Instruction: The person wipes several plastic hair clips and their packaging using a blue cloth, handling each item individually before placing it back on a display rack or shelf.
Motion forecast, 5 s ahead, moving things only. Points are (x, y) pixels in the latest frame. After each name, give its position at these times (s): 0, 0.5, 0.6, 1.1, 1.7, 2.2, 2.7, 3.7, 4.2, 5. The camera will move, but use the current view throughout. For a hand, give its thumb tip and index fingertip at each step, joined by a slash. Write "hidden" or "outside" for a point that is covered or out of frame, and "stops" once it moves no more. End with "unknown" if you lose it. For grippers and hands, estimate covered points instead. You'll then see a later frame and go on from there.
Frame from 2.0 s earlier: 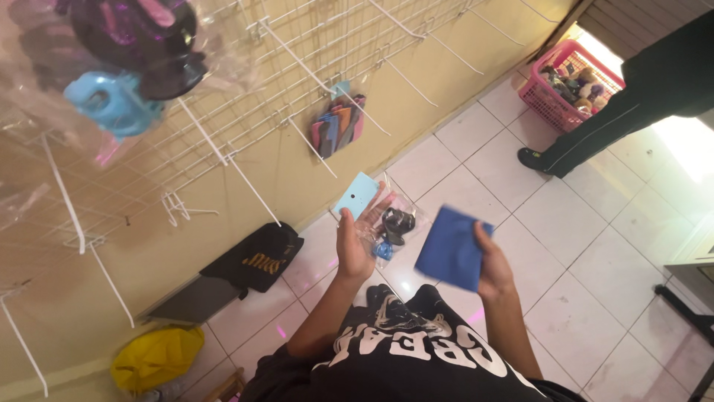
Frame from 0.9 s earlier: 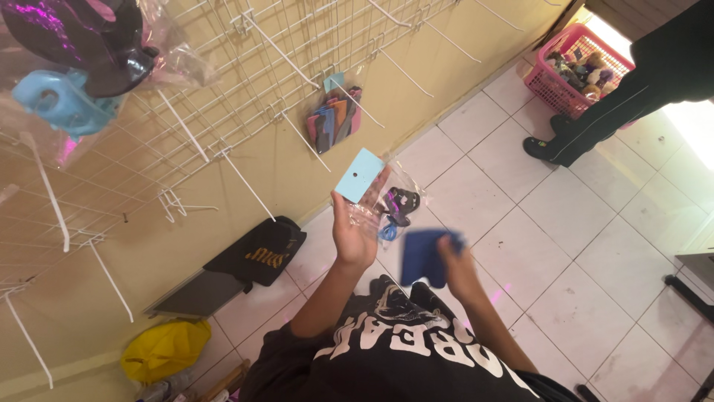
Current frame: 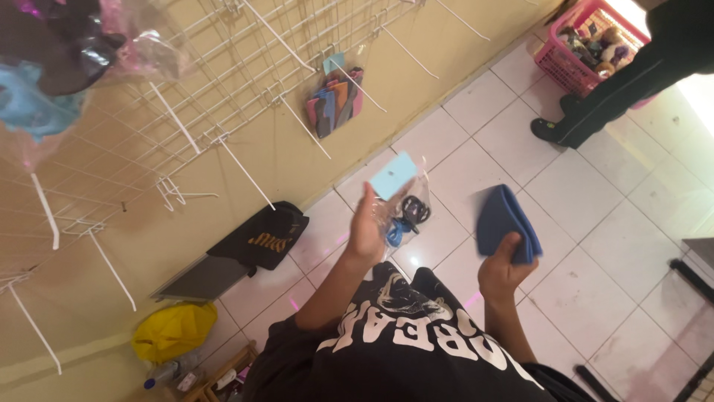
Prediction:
clear packet of black and blue hair clips with light blue tag: (402, 201) (396, 204) (387, 192) (410, 196) (420, 211) (432, 179) (509, 188) (455, 173) (455, 178) (455, 193)
folded blue cloth: (505, 226) (421, 255) (444, 246) (414, 230) (452, 216) (485, 270) (495, 217) (442, 207) (438, 214) (441, 217)
left hand: (359, 179)/(373, 214) (361, 169)/(399, 161) (346, 170)/(385, 157) (375, 195)/(415, 189) (379, 194)/(415, 179) (382, 159)/(419, 134) (474, 178)/(517, 183) (409, 174)/(430, 146) (385, 188)/(433, 156) (425, 185)/(444, 160)
right hand: (502, 224)/(495, 214) (423, 271)/(403, 257) (457, 231)/(436, 234) (415, 250)/(404, 217) (445, 226)/(447, 198) (517, 257)/(490, 237) (473, 231)/(484, 203) (430, 229)/(422, 196) (420, 235)/(417, 210) (450, 226)/(437, 214)

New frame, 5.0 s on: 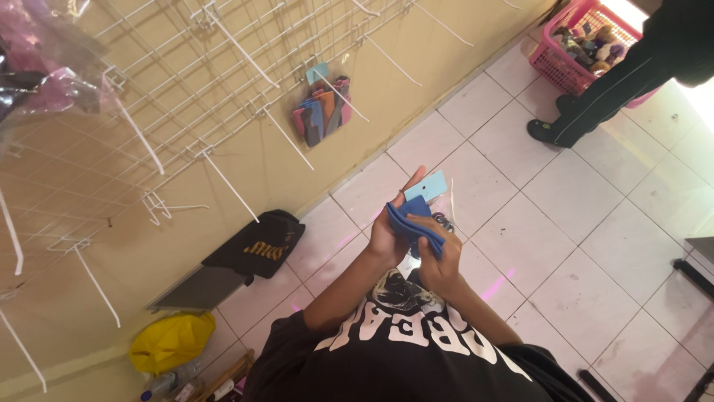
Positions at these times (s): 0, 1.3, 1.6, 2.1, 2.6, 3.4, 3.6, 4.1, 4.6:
clear packet of black and blue hair clips with light blue tag: (431, 201) (420, 230) (398, 206) (415, 227) (389, 226) (424, 207) (420, 208) (402, 201) (415, 199)
folded blue cloth: (415, 226) (446, 215) (411, 241) (444, 228) (445, 250) (422, 248) (488, 237) (413, 234) (441, 264)
left hand: (399, 194)/(420, 168) (393, 196)/(423, 184) (364, 182)/(393, 167) (386, 192)/(421, 180) (355, 193)/(385, 177) (387, 180)/(424, 167) (382, 178)/(416, 161) (365, 185)/(395, 168) (366, 178)/(398, 156)
right hand: (423, 235)/(412, 223) (446, 228)/(446, 198) (421, 261)/(403, 249) (443, 244)/(438, 213) (458, 239)/(443, 244) (427, 273)/(412, 258) (524, 248)/(508, 222) (416, 263)/(399, 236) (462, 257)/(443, 231)

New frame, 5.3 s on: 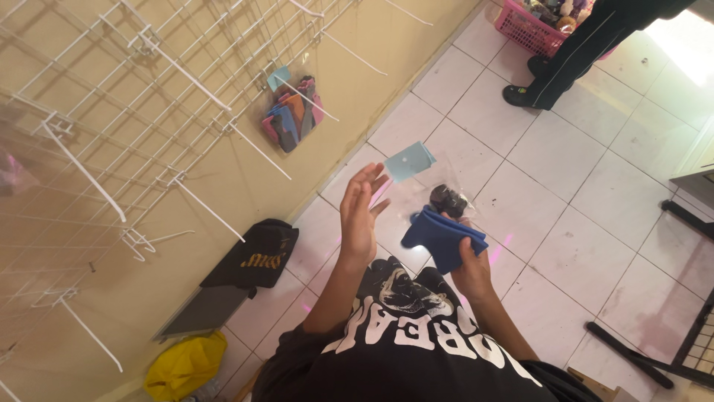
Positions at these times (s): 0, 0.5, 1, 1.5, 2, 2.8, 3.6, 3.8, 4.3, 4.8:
clear packet of black and blue hair clips with light blue tag: (433, 184) (401, 197) (379, 190) (379, 195) (379, 200) (362, 194) (406, 195) (412, 204) (408, 215) (380, 198)
folded blue cloth: (443, 237) (423, 240) (429, 231) (417, 207) (414, 251) (420, 223) (406, 221) (412, 237) (442, 225) (390, 243)
left hand: (364, 183)/(373, 164) (358, 188)/(388, 174) (332, 196)/(355, 171) (396, 222)/(420, 222) (333, 189)/(366, 175) (322, 190)/(347, 170) (374, 191)/(412, 189) (388, 200)/(409, 178) (402, 223)/(406, 201) (347, 207)/(381, 195)
right hand: (468, 236)/(449, 215) (413, 250)/(417, 235) (432, 224)/(427, 205) (401, 234)/(392, 207) (432, 247)/(411, 245) (432, 220)/(413, 218) (400, 241)/(389, 227) (427, 261)/(407, 240) (473, 241)/(443, 224) (395, 272)/(383, 253)

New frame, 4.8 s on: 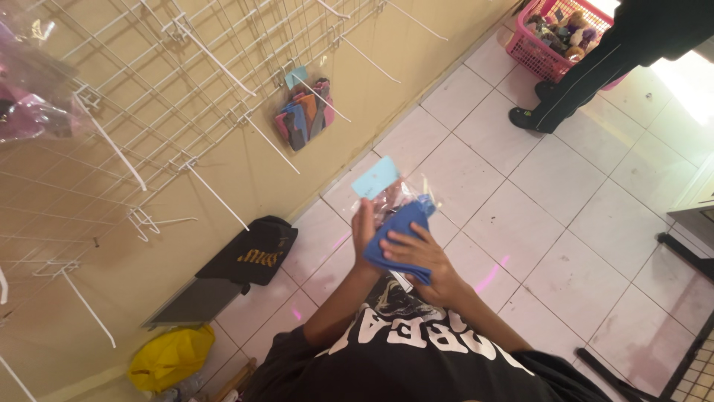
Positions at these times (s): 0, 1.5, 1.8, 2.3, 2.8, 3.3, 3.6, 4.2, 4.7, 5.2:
clear packet of black and blue hair clips with light blue tag: (393, 197) (395, 185) (393, 186) (406, 202) (404, 188) (414, 187) (421, 187) (435, 187) (417, 193) (387, 203)
folded blue cloth: (399, 241) (394, 219) (424, 260) (492, 214) (433, 231) (450, 215) (436, 217) (427, 223) (417, 233) (480, 198)
left hand: (360, 203)/(394, 194) (363, 177)/(387, 157) (346, 169)/(380, 154) (367, 185)/(400, 173) (364, 173)/(386, 149) (431, 217)/(450, 203) (401, 213)/(436, 198) (361, 206)/(416, 167) (380, 190)/(413, 170) (341, 195)/(363, 167)
right hand: (403, 270)/(391, 251) (388, 249)/(382, 234) (454, 239)/(422, 220) (528, 214)/(503, 196) (430, 262)/(424, 240) (445, 232)/(443, 200) (421, 235)/(419, 206) (437, 253)/(422, 239) (437, 262)/(420, 250) (499, 192)/(488, 204)

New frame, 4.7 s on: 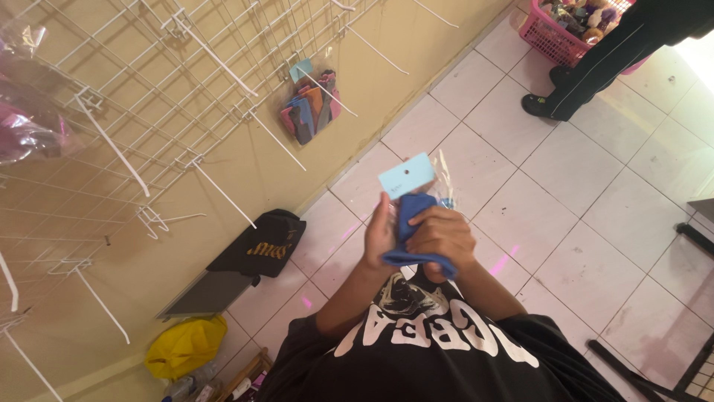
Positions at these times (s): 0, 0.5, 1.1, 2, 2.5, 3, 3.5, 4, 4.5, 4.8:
clear packet of black and blue hair clips with light blue tag: (418, 192) (387, 202) (356, 180) (401, 203) (416, 211) (418, 196) (418, 201) (410, 198) (445, 195) (488, 156)
folded blue cloth: (416, 234) (484, 195) (384, 281) (418, 248) (429, 275) (463, 234) (484, 207) (481, 206) (493, 215) (566, 203)
left hand: (380, 189)/(414, 167) (340, 194)/(363, 165) (301, 178)/(313, 145) (353, 181)/(378, 155) (353, 190)/(385, 159) (355, 187)/(395, 153) (409, 178)/(419, 171) (401, 169)/(406, 164) (462, 183)/(449, 173) (371, 143)/(360, 70)
right hand: (436, 265)/(420, 252) (504, 189)/(493, 201) (393, 264)/(386, 256) (411, 281)/(401, 260) (466, 256)/(438, 252) (512, 221)/(476, 196) (517, 186)/(474, 172) (516, 188)/(473, 175) (517, 220)/(484, 189) (632, 201)/(593, 154)

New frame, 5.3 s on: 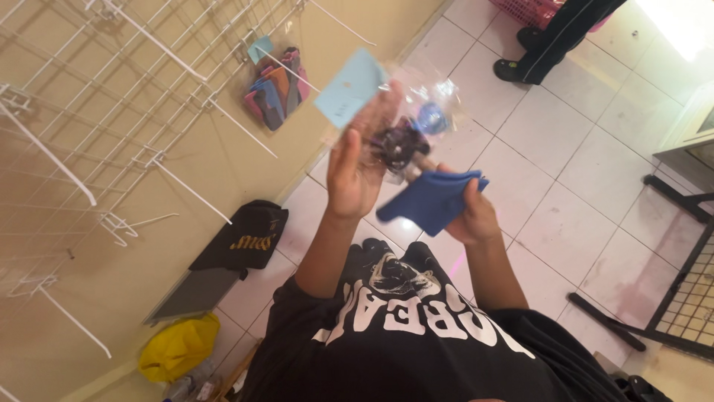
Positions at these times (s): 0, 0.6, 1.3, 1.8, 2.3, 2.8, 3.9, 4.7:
clear packet of black and blue hair clips with light blue tag: (390, 119) (360, 139) (392, 157) (317, 161) (260, 195) (332, 183) (338, 154) (347, 154)
folded blue cloth: (432, 199) (476, 168) (411, 226) (431, 156) (324, 293) (378, 233) (442, 183) (389, 223)
left hand: (352, 131)/(384, 96) (325, 157)/(366, 118) (345, 151)/(391, 128) (267, 175)/(304, 139) (210, 219)/(233, 174) (277, 197)/(314, 177) (300, 158)/(331, 129) (297, 170)/(340, 165)
right hand: (475, 181)/(439, 167) (528, 165)/(499, 139) (426, 262)/(397, 235) (453, 155)/(425, 140) (335, 300)/(322, 296) (411, 206)/(371, 209) (478, 161)/(461, 137) (404, 237)/(385, 214)

